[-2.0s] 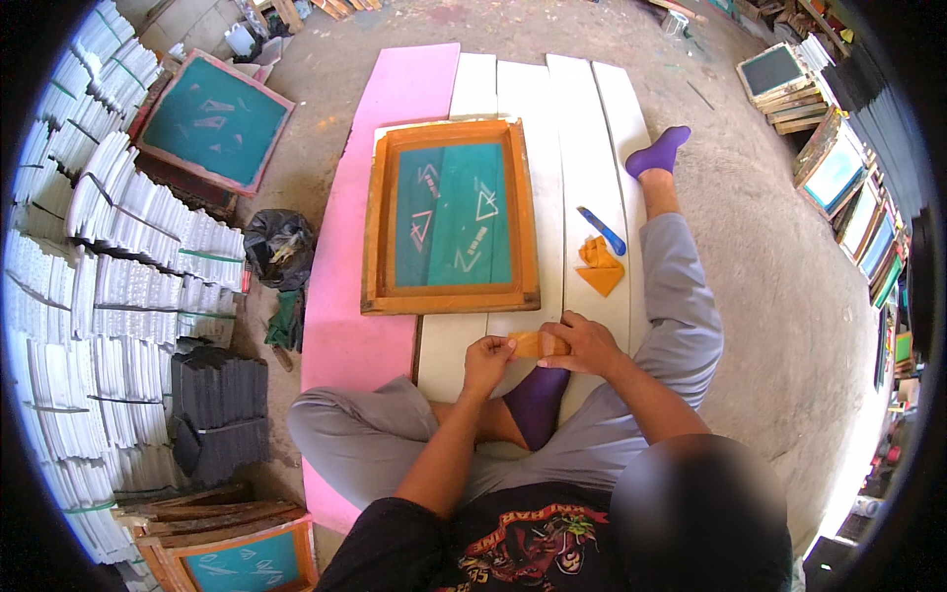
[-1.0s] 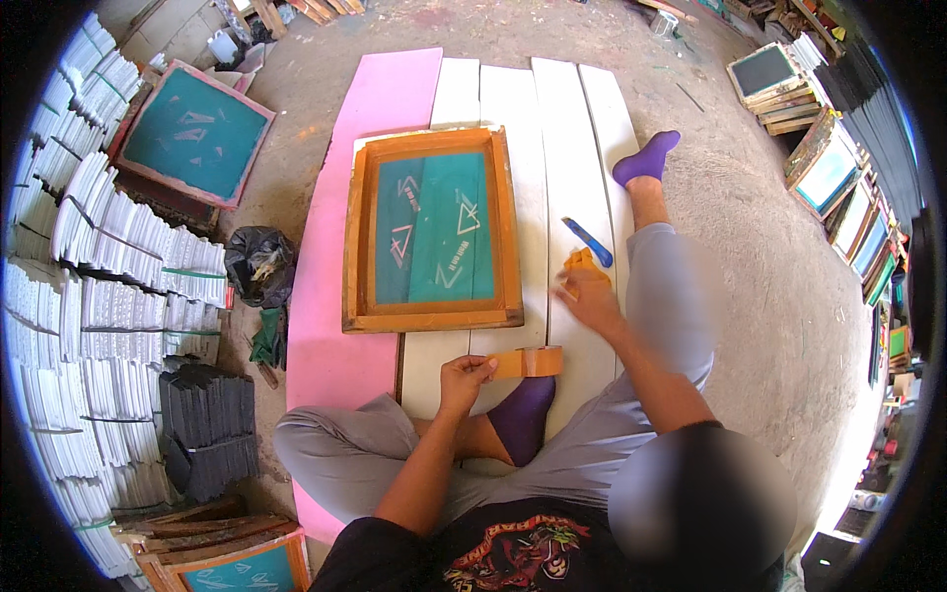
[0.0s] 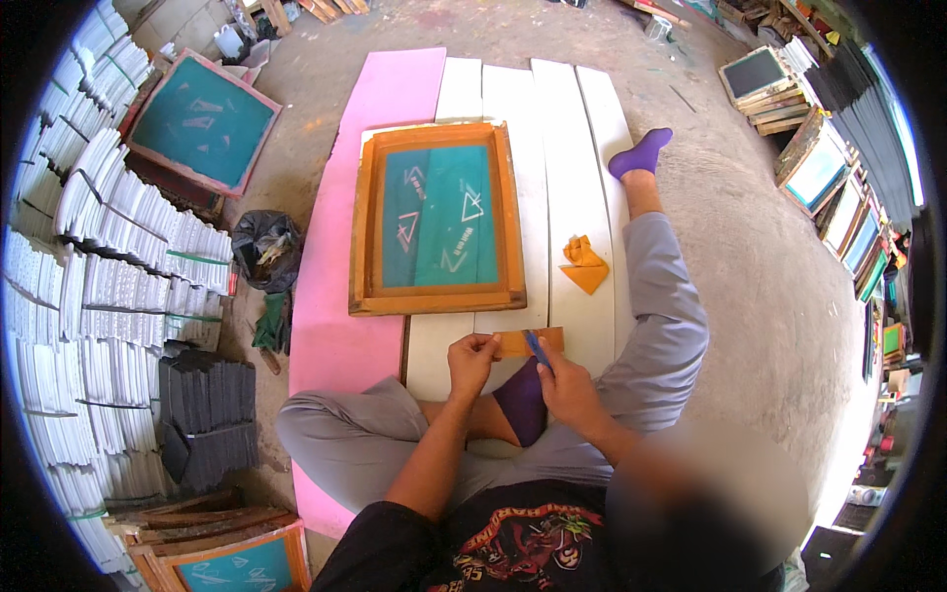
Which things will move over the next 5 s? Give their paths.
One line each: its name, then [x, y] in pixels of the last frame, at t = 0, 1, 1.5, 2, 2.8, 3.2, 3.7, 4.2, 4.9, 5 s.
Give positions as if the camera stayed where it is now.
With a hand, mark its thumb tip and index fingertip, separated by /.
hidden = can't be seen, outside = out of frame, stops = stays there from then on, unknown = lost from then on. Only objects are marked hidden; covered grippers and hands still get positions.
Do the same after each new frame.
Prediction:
blue utility knife: [539, 352] [525, 353] [524, 357] [544, 300] [532, 251] [525, 266] [527, 267] [531, 269] stops
short piece of brown tape: hidden hidden hidden [500, 325] [508, 279] [511, 293] [510, 293] [513, 294] [510, 286] [511, 286]
left hand: [499, 335]/[497, 342] [497, 335]/[496, 339] [493, 334]/[493, 337] [497, 322]/[494, 320] [499, 273]/[490, 276] [508, 294]/[497, 291] [505, 293]/[496, 295] [506, 292]/[495, 293] [505, 288]/[499, 284] [505, 289]/[499, 284]
right hand: [542, 368]/[543, 339] [528, 370]/[531, 349] [526, 374]/[527, 352] [532, 318]/[540, 308] [522, 276]/[535, 278] [516, 291]/[525, 290] [517, 292]/[524, 287] [520, 291]/[528, 292] [519, 286]/[525, 284] [519, 287]/[525, 284]

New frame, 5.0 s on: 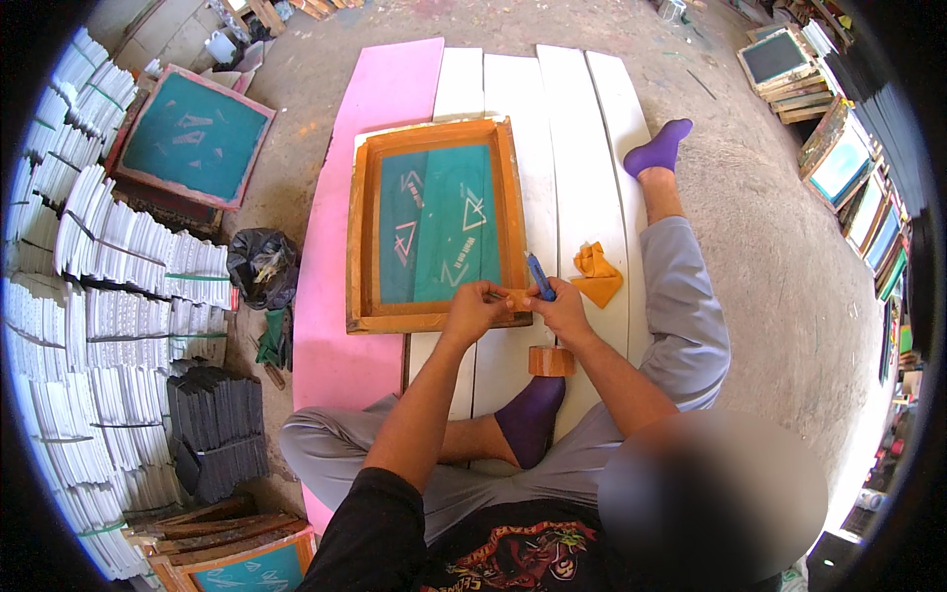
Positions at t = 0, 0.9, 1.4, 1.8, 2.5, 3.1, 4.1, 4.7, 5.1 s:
right hand: [526, 300]/[532, 296] [521, 308]/[527, 294] [525, 309]/[537, 300] [528, 310]/[539, 304] [530, 308]/[539, 302] [530, 306]/[539, 302] [526, 307]/[538, 301] [525, 309]/[538, 300] [524, 305]/[550, 305]

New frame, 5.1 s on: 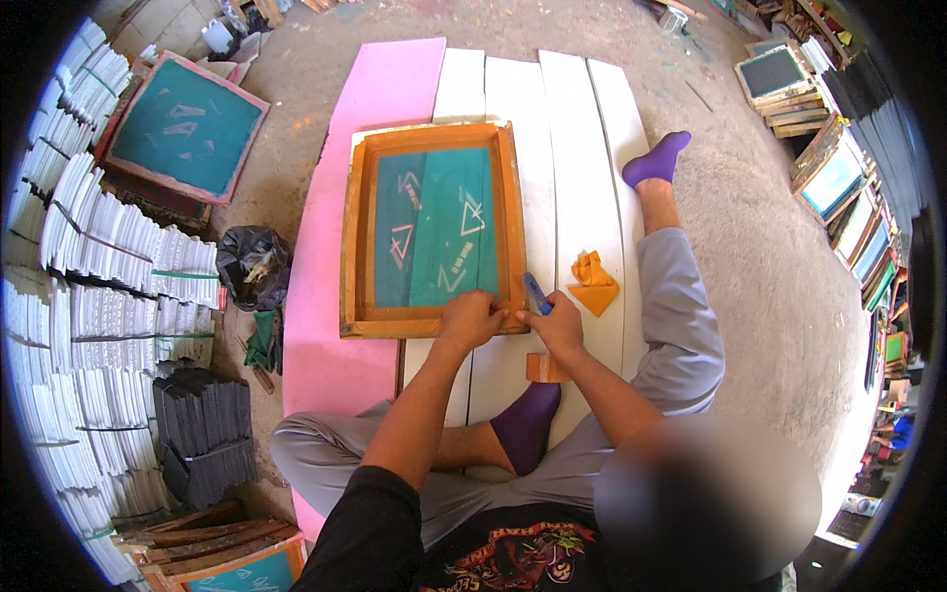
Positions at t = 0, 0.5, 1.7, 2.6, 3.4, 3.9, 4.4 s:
blue utility knife: [537, 295] [535, 283] [545, 299] [522, 314] [518, 312] [550, 295] [576, 303]
left hand: [506, 314]/[493, 312] [511, 324]/[486, 308] [500, 325]/[489, 306] [519, 351]/[505, 315] [520, 350]/[505, 315] [517, 338]/[502, 308] [508, 335]/[494, 308]
right hand: [520, 312]/[545, 312] [514, 303]/[545, 299] [541, 318]/[551, 300] [540, 330]/[527, 308] [533, 328]/[524, 308] [556, 307]/[556, 285] [580, 314]/[584, 297]

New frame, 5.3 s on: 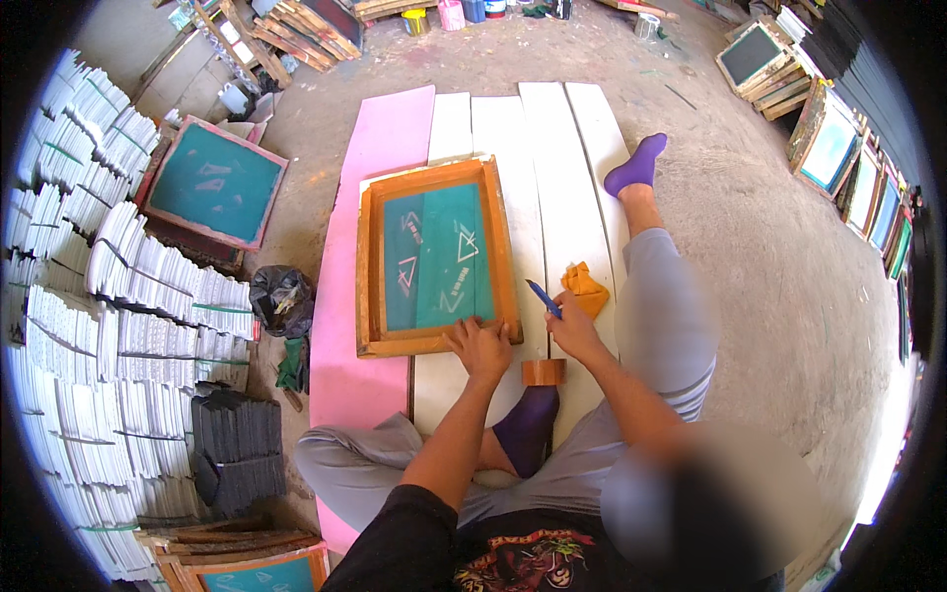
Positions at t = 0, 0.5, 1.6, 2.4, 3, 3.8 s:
brown packing tape roll: [543, 371] [543, 371] [543, 371] [543, 371] [543, 371] [519, 341]
blue utility knife: [545, 299] [520, 301] [526, 249] [546, 259] [552, 263] [566, 324]
wooden printing screen with teal mesh: [436, 256] [436, 256] [423, 253] [419, 253] [425, 234] [414, 237]
left hand: [504, 328]/[498, 324] [505, 328]/[498, 327] [376, 338]/[384, 345] [376, 349]/[381, 315] [436, 324]/[423, 293] [511, 370]/[489, 313]
right hand: [544, 314]/[554, 307] [509, 321]/[528, 319] [518, 265]/[530, 270] [536, 264]/[539, 279] [543, 279]/[548, 280] [541, 368]/[539, 323]

